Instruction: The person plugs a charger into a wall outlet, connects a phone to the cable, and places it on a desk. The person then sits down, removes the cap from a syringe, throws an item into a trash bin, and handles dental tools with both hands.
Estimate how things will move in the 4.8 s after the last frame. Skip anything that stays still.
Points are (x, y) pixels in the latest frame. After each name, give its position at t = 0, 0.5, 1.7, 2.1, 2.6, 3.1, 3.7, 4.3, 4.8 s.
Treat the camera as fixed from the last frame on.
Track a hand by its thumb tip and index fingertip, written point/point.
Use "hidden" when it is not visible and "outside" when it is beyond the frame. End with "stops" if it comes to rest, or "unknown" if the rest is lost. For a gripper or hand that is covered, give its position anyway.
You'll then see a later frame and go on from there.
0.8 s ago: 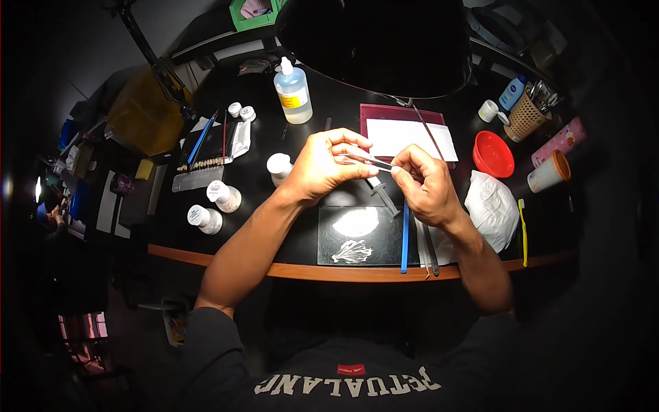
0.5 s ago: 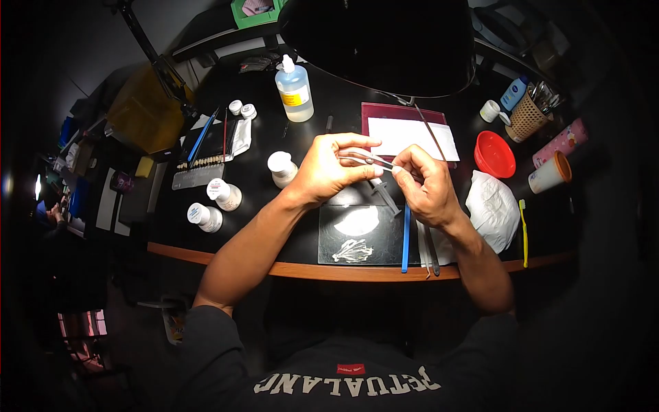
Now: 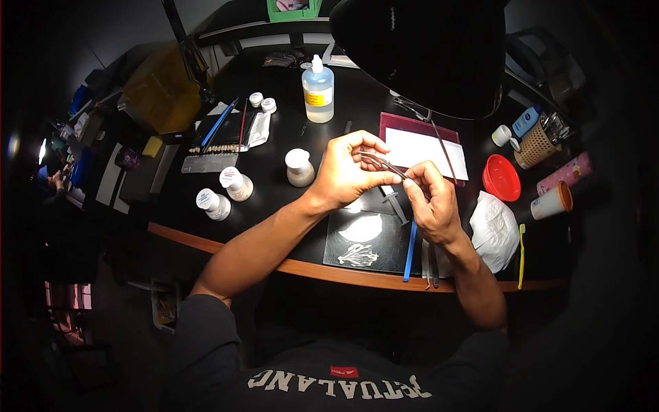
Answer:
left hand: (396, 178)/(389, 153) (394, 183)/(390, 149) (394, 184)/(389, 135) (397, 183)/(392, 136) (396, 184)/(391, 136) (398, 183)/(390, 136) (399, 185)/(390, 143) (399, 185)/(391, 143) (396, 171)/(393, 137)

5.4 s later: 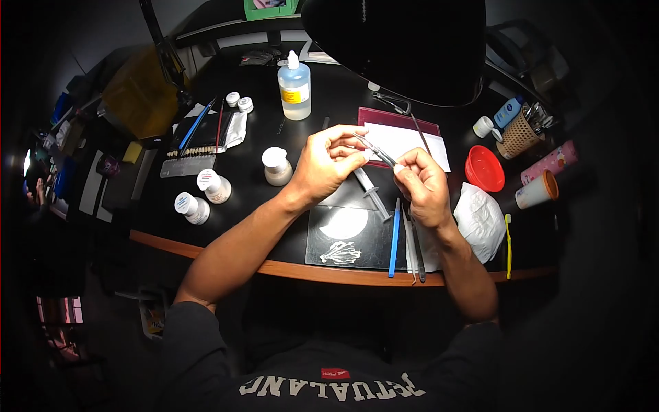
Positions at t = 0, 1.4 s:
metal locking forceps: (379, 152) (409, 128)
clear dropper bottle with yellow label: (295, 89) (319, 87)
left hand: (367, 158)/(368, 133) (326, 77)/(315, 56)
right hand: (397, 168)/(398, 171) (426, 150)/(425, 154)

